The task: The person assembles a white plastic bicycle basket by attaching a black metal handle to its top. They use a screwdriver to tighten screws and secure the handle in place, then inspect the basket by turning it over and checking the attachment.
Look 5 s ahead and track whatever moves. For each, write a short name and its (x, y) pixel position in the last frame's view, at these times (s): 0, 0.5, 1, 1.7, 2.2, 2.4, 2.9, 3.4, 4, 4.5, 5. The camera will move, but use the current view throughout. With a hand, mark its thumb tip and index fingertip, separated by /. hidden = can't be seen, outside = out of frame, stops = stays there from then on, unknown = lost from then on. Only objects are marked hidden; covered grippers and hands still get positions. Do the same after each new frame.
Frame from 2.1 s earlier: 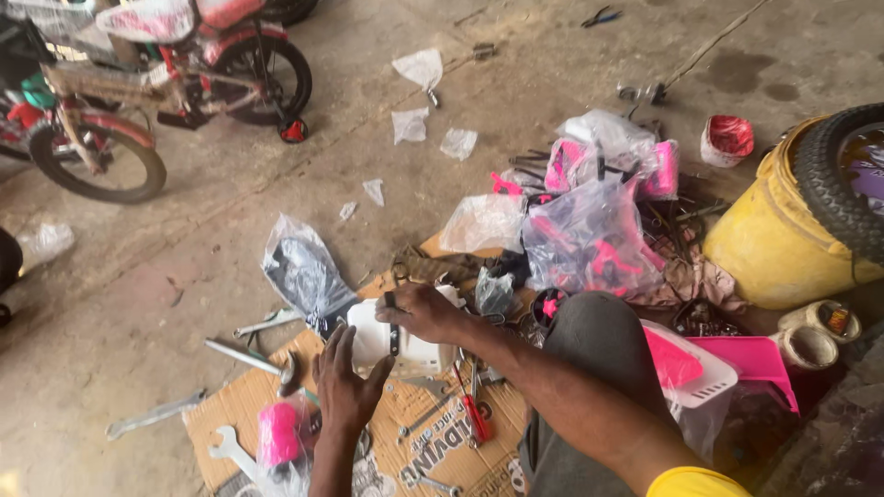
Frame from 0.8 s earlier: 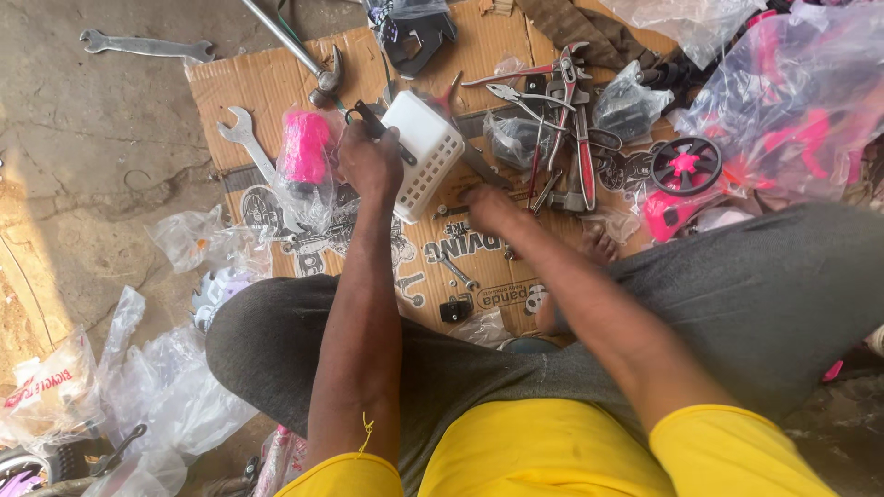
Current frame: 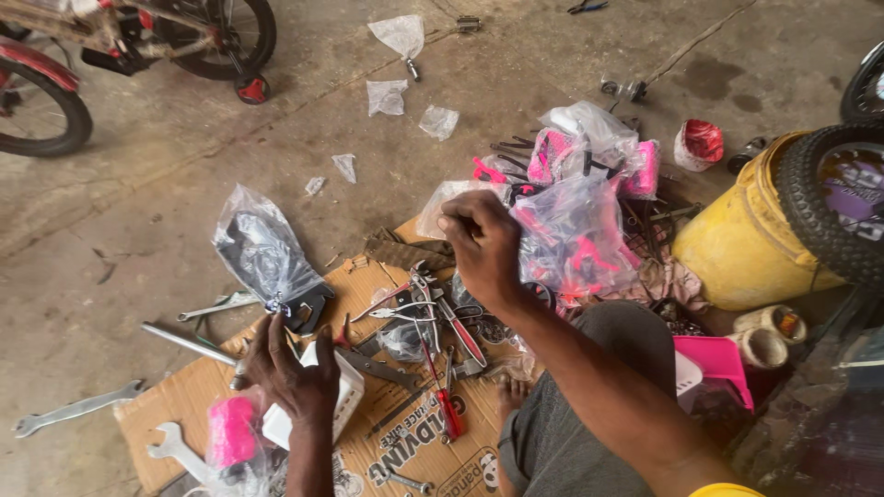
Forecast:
white plastic bicycle basket: (329, 398) (317, 411) stops
black metal handle bracket: (289, 379) (301, 399) stops
small silver bolt with washer: hidden hidden hidden (392, 330) (404, 332) (411, 335) (418, 338) (417, 338) (413, 335) (405, 333) (401, 318)
left hand: (324, 330)/(282, 316) (387, 361)/(380, 343) (377, 346)/(377, 328) (392, 337)/(394, 320) (399, 338)/(403, 325) (401, 341)/(404, 327) (410, 341)/(414, 328) (412, 342)/(414, 329) (406, 340)/(408, 325) (397, 338)/(403, 322) (396, 326)/(399, 318)
right hand: (439, 230)/(443, 227) (389, 337)/(389, 341) (386, 341)/(383, 337) (405, 332)/(394, 323) (419, 332)/(403, 322) (423, 324)/(407, 320) (424, 317)/(411, 327) (423, 314)/(408, 326) (420, 316)/(409, 326) (416, 328)/(407, 326) (405, 316)/(401, 318)

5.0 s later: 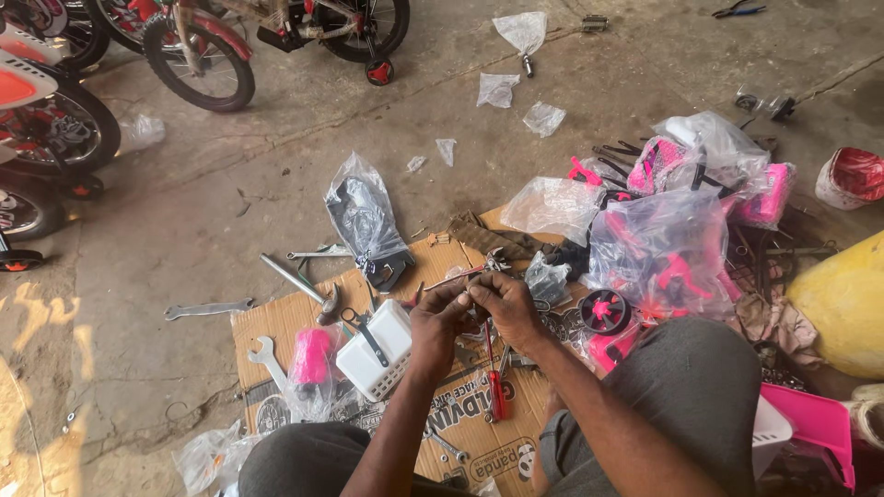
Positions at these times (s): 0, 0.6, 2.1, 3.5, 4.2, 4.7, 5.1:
small silver bolt with washer: (468, 291) (463, 303) hidden hidden (457, 313) (462, 318) (465, 316)
left hand: (462, 297)/(467, 292) (455, 302)/(469, 302) (443, 310)/(453, 315) (454, 310)/(467, 298) (444, 304)/(462, 302) (450, 306)/(469, 308) (452, 305)/(470, 306)
right hand: (472, 290)/(469, 292) (470, 303)/(465, 301) (456, 317)/(454, 300) (465, 310)/(467, 306) (483, 256)/(523, 189) (620, 177)/(765, 134) (609, 171)/(720, 125)

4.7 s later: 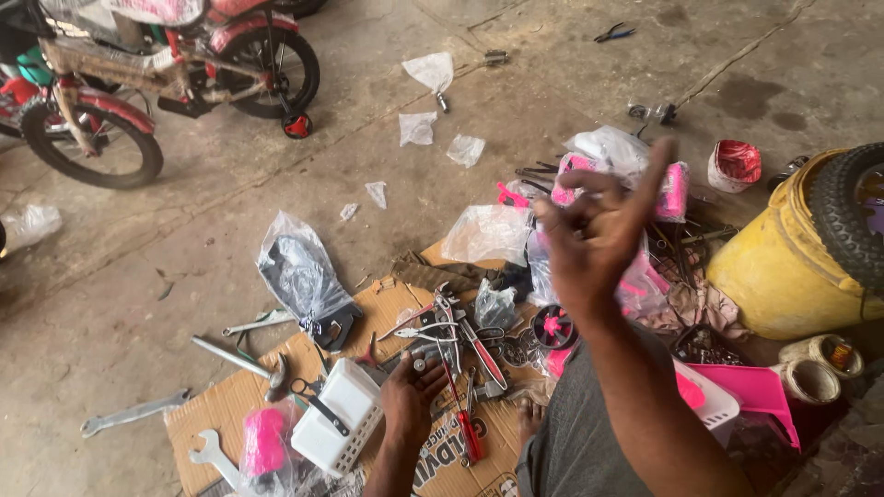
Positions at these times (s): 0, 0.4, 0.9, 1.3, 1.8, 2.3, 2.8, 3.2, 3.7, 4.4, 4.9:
left hand: (405, 355)/(426, 352) (407, 353)/(426, 349) (408, 353)/(430, 351) (408, 355)/(430, 356) (396, 350)/(431, 349) (386, 349)/(416, 346) (397, 354)/(431, 355) (389, 356)/(427, 351) (375, 359)/(417, 358) (385, 358)/(417, 357) (388, 358)/(419, 358)
right hand: (536, 211)/(648, 159) (527, 204)/(611, 154) (503, 214)/(578, 180) (554, 164)/(621, 134) (436, 319)/(434, 299) (414, 382)/(417, 373) (532, 214)/(578, 169) (426, 347)/(412, 336) (415, 380)/(416, 368) (406, 363)/(399, 319) (430, 301)/(432, 260)

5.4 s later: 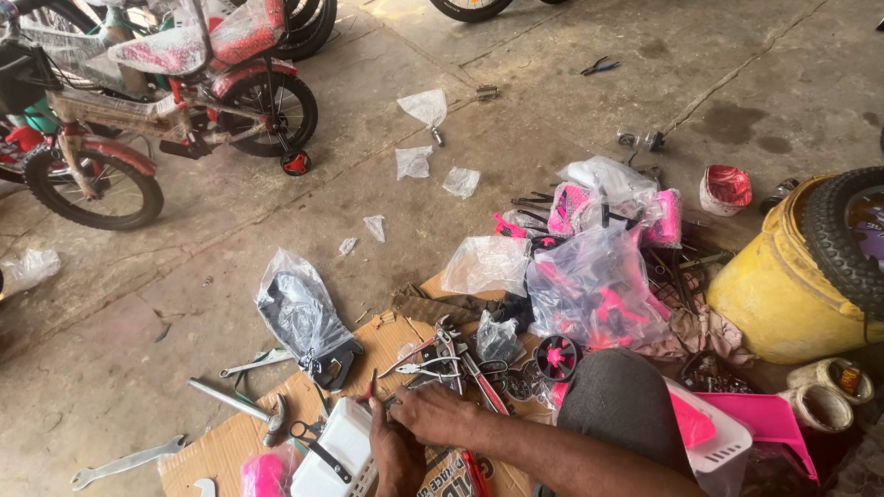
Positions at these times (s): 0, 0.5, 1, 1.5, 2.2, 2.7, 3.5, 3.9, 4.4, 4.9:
white plastic bicycle basket: (336, 451) (336, 451) (336, 451) (336, 451) (350, 452) (357, 445) (370, 341) (378, 369) (454, 377) (485, 373)
black metal handle bracket: (322, 451) (322, 451) (322, 451) (322, 451) (300, 436) (303, 434) (319, 363) (329, 387) (372, 381) (400, 378)
left hand: (372, 400)/(406, 405) (367, 399)/(397, 405) (376, 409)/(410, 405) (373, 411)/(408, 411) (312, 422)/(306, 433) (336, 426)/(322, 433) (292, 355)/(305, 345) (301, 377)/(327, 359) (348, 360)/(378, 365) (381, 351)/(407, 361)
right hand: (410, 423)/(407, 413) (414, 421)/(401, 411) (425, 407)/(413, 401) (412, 429)/(403, 423) (422, 326)/(421, 318) (418, 347)/(417, 342) (467, 316)/(470, 315) (443, 358)/(436, 351) (445, 346)/(425, 341) (471, 345)/(449, 341)

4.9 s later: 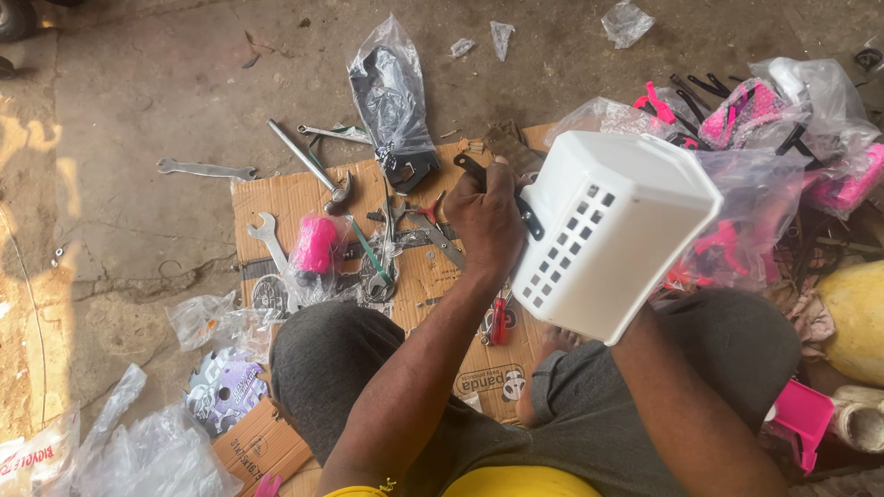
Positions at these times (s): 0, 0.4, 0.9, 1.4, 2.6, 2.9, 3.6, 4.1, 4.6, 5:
white plastic bicycle basket: (615, 232) (629, 231) (638, 267) (630, 272) (613, 258) (609, 255) (606, 254) (594, 247) stops
black metal handle bracket: (506, 197) (538, 195) (539, 228) hidden hidden hidden hidden hidden hidden hidden
left hand: (498, 160)/(519, 183) (532, 149)/(540, 171) (562, 206)/(553, 203) (590, 217)/(599, 206) (540, 210)/(563, 210) (541, 200)/(564, 202) (540, 195)/(562, 196) (536, 195)/(555, 194) (542, 206)/(556, 198) (541, 204)/(549, 195)
right hand: (588, 200)/(561, 186) (615, 180)/(584, 165) (659, 228)/(627, 211) (604, 233)/(575, 221) (594, 240)/(601, 234) (587, 212)/(591, 207) (565, 201)/(566, 188) (554, 202)/(554, 199) (567, 201)/(560, 204) (549, 206)/(562, 192)

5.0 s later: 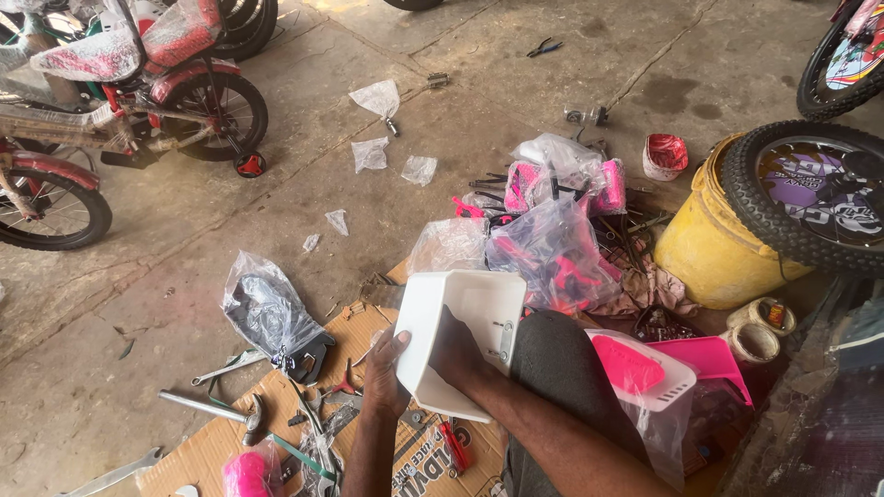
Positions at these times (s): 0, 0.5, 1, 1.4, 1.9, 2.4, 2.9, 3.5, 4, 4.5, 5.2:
white plastic bicycle basket: (460, 341) (452, 341) (452, 345) (457, 342) (453, 347) (450, 349) (448, 348) stops
left hand: (404, 335)/(414, 322) (402, 340)/(402, 323) (409, 346)/(402, 318) (409, 345)/(402, 313) (406, 348)/(400, 317) (401, 350)/(397, 323) (399, 344)/(398, 320) (399, 351)/(394, 320) stops
right hand: (413, 333)/(419, 316) (410, 328)/(414, 308) (411, 333)/(410, 311) (418, 332)/(406, 312) (418, 330)/(407, 310) (422, 329)/(409, 311) (413, 329)/(397, 314) (415, 333)/(393, 325) (415, 329)/(384, 324) (417, 321)/(396, 313) (415, 332)/(391, 325)

